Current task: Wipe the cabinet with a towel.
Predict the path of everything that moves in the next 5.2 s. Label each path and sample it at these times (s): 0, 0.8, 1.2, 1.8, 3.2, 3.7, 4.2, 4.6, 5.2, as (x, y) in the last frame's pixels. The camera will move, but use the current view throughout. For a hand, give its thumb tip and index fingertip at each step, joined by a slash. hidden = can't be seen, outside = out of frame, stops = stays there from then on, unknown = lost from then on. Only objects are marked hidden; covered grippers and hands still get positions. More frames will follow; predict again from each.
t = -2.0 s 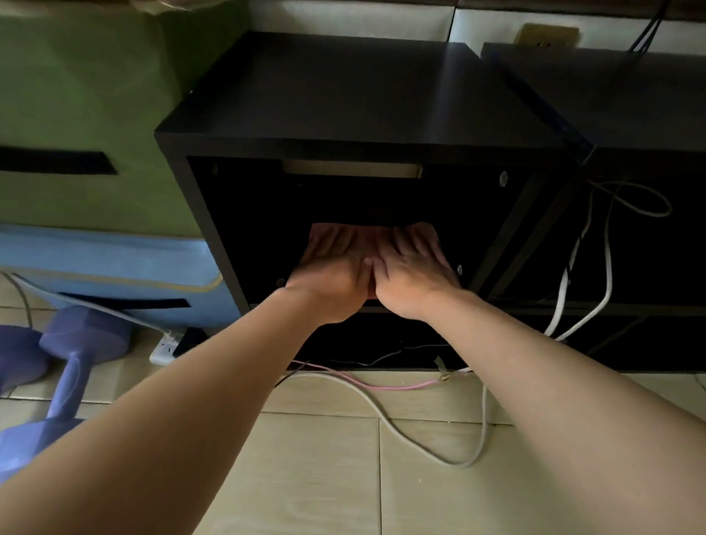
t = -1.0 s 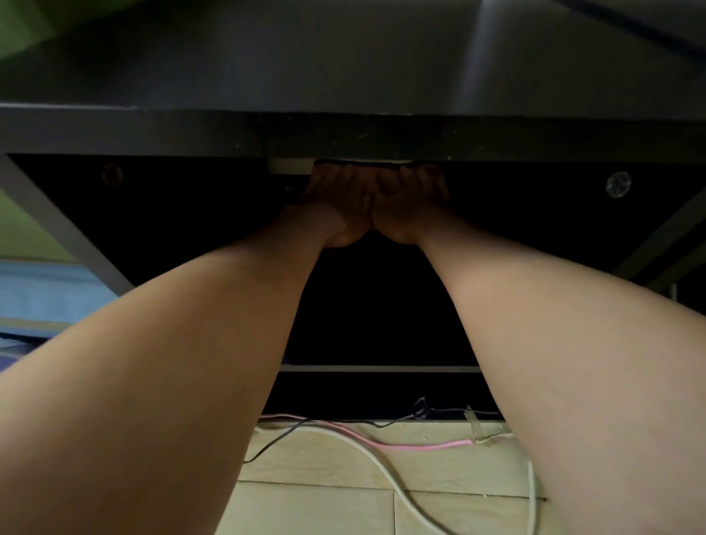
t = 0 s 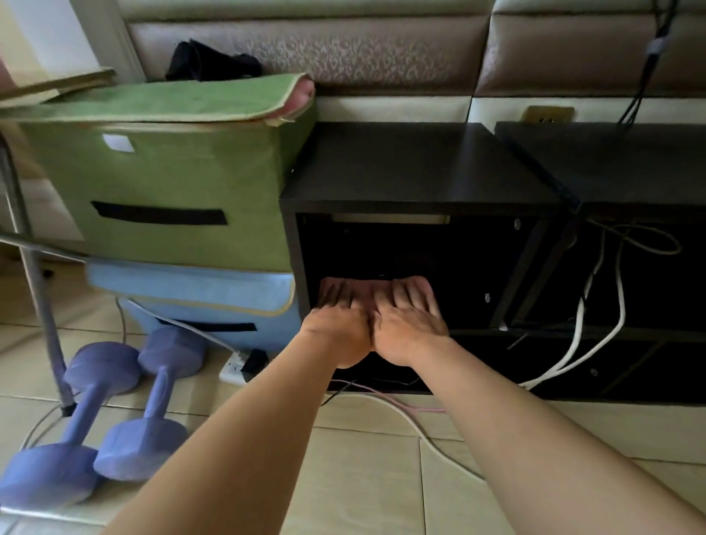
pink towel: (373, 306) (374, 252) (375, 232) (376, 244) (385, 307) (412, 289) (403, 241) (400, 230) (403, 253)

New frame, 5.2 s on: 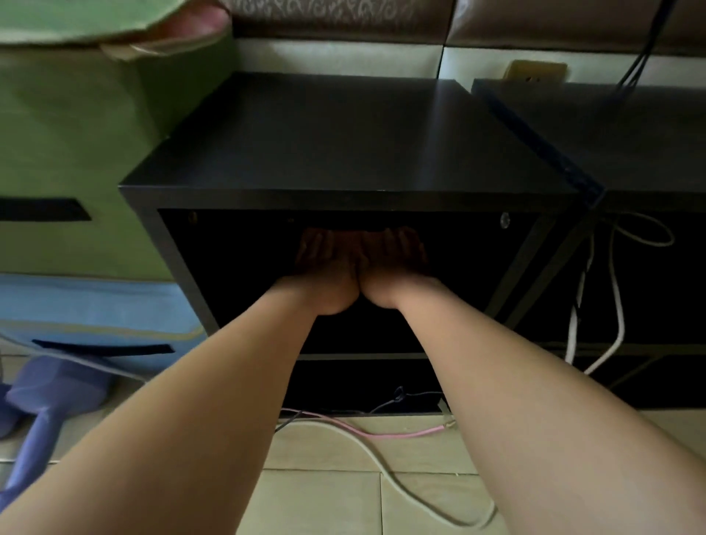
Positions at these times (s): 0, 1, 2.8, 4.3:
pink towel: (360, 249) (357, 335) (325, 465) (344, 362)
left hand: (358, 260)/(345, 235) (310, 383)/(341, 308) (313, 460)/(300, 446) (325, 364)/(327, 341)
right hand: (360, 252)/(370, 232) (406, 375)/(368, 299) (355, 468)/(348, 446) (353, 357)/(357, 371)

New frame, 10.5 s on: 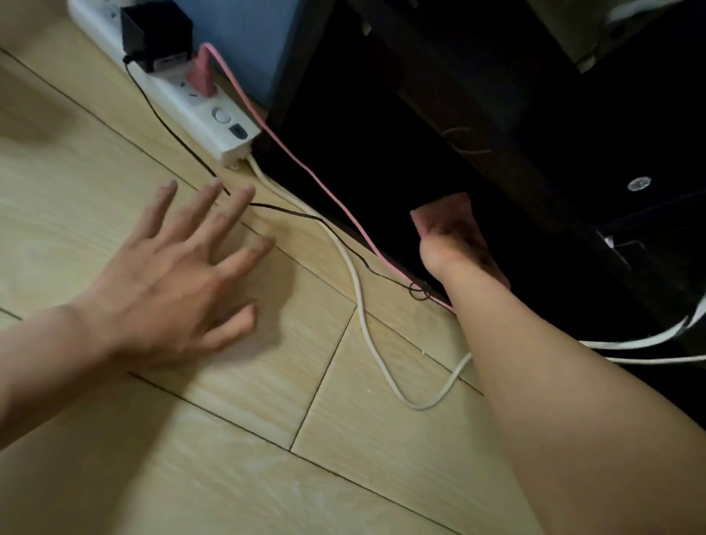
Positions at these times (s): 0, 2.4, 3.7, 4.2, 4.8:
pink towel: (457, 234) hidden hidden hidden (485, 265)
right hand: (423, 224)/(427, 229) (503, 441)/(526, 440) (518, 442)/(542, 435) (525, 445)/(546, 434) (518, 448)/(541, 431)

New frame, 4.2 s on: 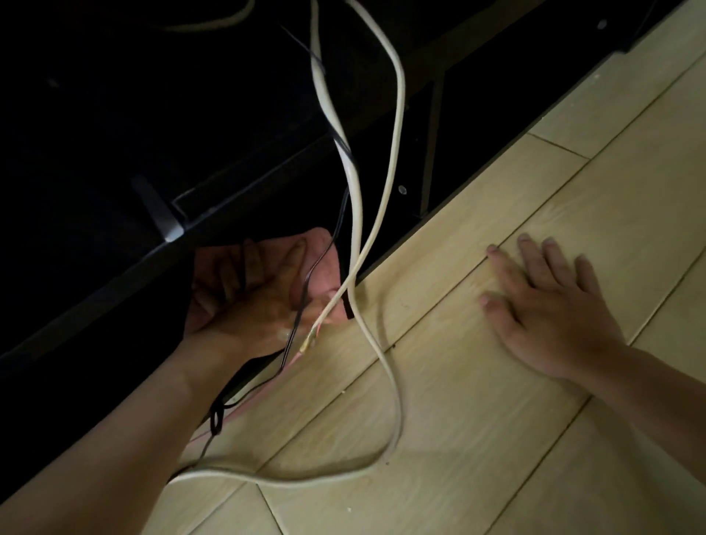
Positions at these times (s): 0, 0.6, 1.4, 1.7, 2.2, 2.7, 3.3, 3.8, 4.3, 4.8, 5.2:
pink towel: hidden (256, 286) (118, 387) hidden hidden hidden hidden outside outside outside outside
right hand: (492, 291)/(495, 244) (494, 299)/(489, 249) (576, 373)/(466, 282) unknown

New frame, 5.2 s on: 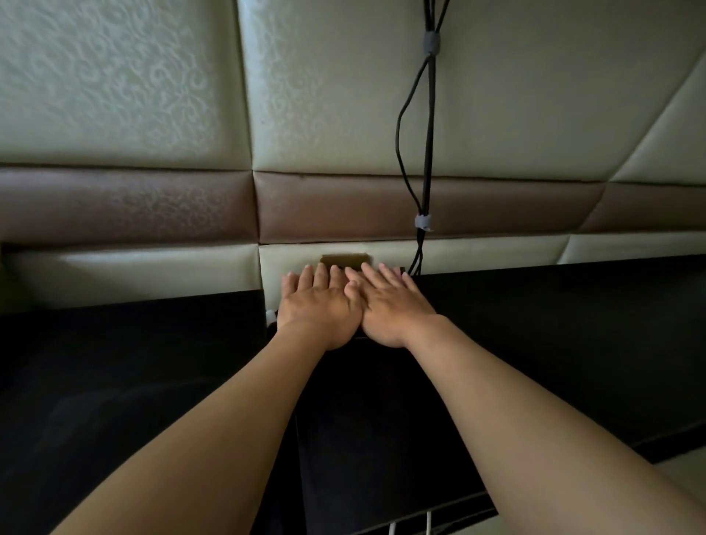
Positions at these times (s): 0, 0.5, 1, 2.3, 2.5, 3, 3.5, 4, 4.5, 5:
pink towel: (353, 298) (354, 296) (374, 370) (515, 403) (500, 370) (451, 304) (439, 290) (445, 296) (508, 370) (548, 390)
left hand: (350, 283)/(333, 263) (350, 282)/(334, 263) (375, 360)/(349, 327) (522, 396)/(487, 351) (506, 366)/(476, 328) (455, 295)/(431, 272) (442, 281)/(420, 259) (451, 292)/(426, 269) (523, 373)/(486, 334) (566, 392)/(525, 348)
right hand: (352, 291)/(348, 265) (353, 292)/(349, 266) (378, 373)/(366, 327) (528, 392)/(501, 349) (512, 362)/(487, 326) (460, 293)/(441, 270) (446, 278)/(430, 258) (454, 287)/(437, 265) (521, 364)/(493, 329) (562, 384)/(531, 345)

